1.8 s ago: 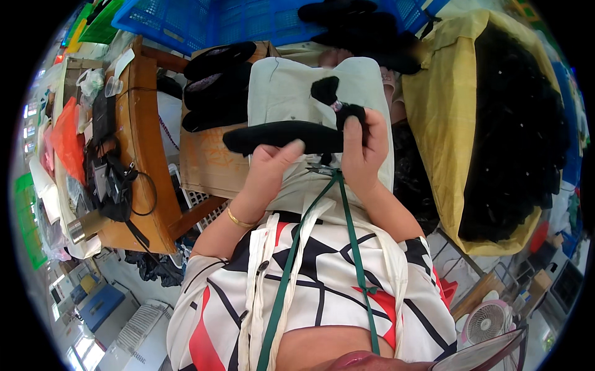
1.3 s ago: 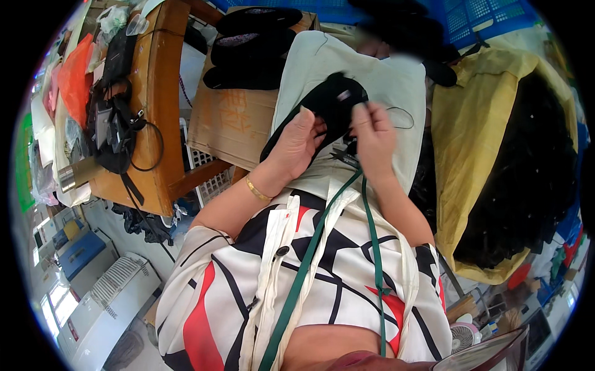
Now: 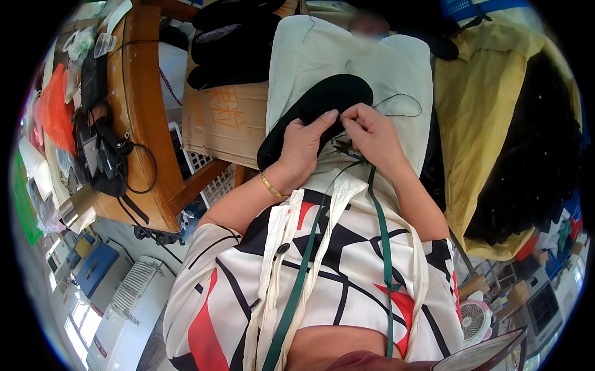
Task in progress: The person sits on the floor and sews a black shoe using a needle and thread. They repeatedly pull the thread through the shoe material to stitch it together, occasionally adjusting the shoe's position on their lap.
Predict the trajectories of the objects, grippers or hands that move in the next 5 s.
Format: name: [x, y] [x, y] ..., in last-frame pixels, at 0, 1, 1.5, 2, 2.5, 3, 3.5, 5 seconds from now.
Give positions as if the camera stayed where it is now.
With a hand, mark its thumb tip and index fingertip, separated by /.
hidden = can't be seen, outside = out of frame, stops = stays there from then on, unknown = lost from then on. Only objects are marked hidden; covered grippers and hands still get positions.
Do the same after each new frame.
black cloth shoe: [313, 109] [311, 109] [312, 112] [301, 115] [332, 82] [347, 101] stops
black bow with silver centre: hidden hidden hidden hidden hidden [344, 124] [342, 127] [353, 136]
needle with black thread: [390, 102] [388, 103] [338, 110] [406, 112] [451, 147] [446, 149] [414, 145] [401, 143]
left hand: [335, 112]/[335, 114] [327, 112]/[330, 111] [337, 118]/[342, 113] [345, 122]/[347, 121] [342, 125]/[334, 110] [351, 133]/[348, 124] [341, 120]/[345, 122] [352, 134]/[352, 127]
right hand: [346, 123]/[344, 121] [345, 123]/[345, 118] [348, 113]/[352, 108] [362, 100]/[359, 107] [568, 211]/[566, 208] [547, 215]/[543, 211] [384, 142]/[380, 136] [363, 142]/[360, 143]

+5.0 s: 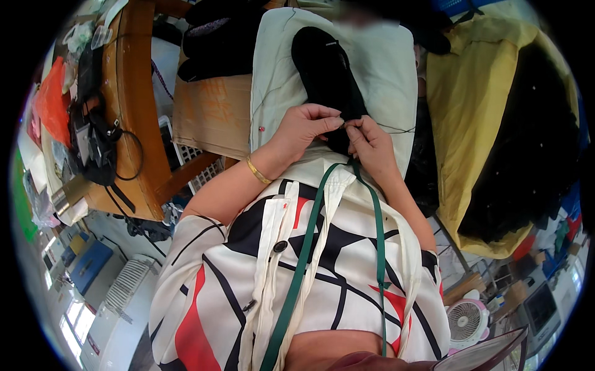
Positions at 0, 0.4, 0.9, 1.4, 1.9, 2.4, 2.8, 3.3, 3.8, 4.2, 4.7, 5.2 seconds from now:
black bow with silver centre: [338, 122] [344, 124] [343, 125] [347, 123] [339, 111] [320, 114] [323, 131] [330, 129] stops
needle with black thread: [389, 129] [391, 128] [390, 129] [396, 130] [405, 129] [401, 131] [384, 130] [419, 151] [337, 119] [334, 125] [329, 123] [318, 118]
left hand: [337, 120]/[338, 114] [341, 123]/[342, 119] [339, 122]/[343, 116] [342, 128]/[345, 124] [333, 114]/[335, 113] [328, 121]/[329, 116] [323, 137]/[324, 129] [328, 132]/[329, 126] [321, 137]/[326, 131] stops
right hand: [349, 128]/[347, 130] [349, 125]/[351, 130] [351, 132]/[351, 131] [350, 134]/[341, 110] [349, 107]/[345, 100] [332, 115]/[333, 112] [437, 111]/[426, 113] [561, 222]/[559, 219] [349, 126]/[344, 118] [345, 131]/[341, 125] [338, 127]/[338, 121] [330, 118]/[333, 113]

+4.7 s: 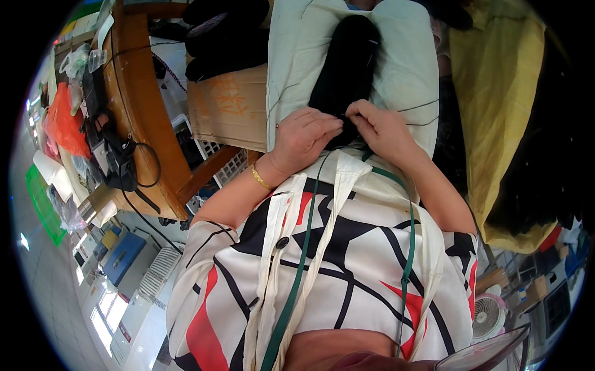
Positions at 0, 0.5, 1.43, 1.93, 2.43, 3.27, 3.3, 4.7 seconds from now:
needle with black thread: [344, 115] [332, 111] [342, 87] [388, 79] [435, 76] [404, 81] [404, 81] [399, 77]
right hand: [354, 119]/[354, 112] [344, 110]/[347, 104] [336, 76]/[341, 82] unknown

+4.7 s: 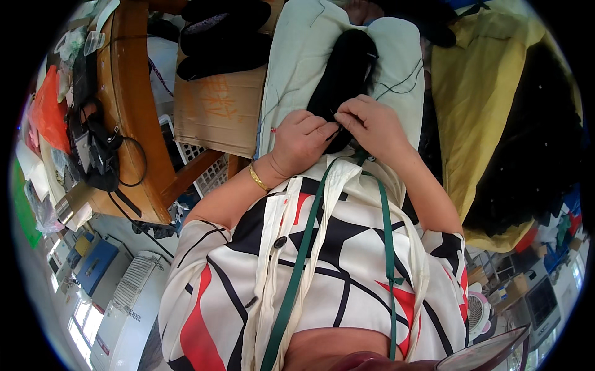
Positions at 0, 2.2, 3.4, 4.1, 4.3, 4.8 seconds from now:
black cloth shoe: [341, 86] [324, 74] [332, 94] [332, 93] [328, 91] [327, 89]
black bow with silver centre: [336, 127] [278, 112] [313, 68] [320, 76] [314, 71] [312, 70]
needle with black thread: [390, 88] [457, 93] [297, 43] [297, 43] [306, 39] [329, 31]
left hand: [329, 135]/[336, 128] [299, 111]/[284, 106] [315, 77]/[299, 69] [319, 83]/[310, 79] [316, 75]/[307, 76] [304, 66]/[308, 77]

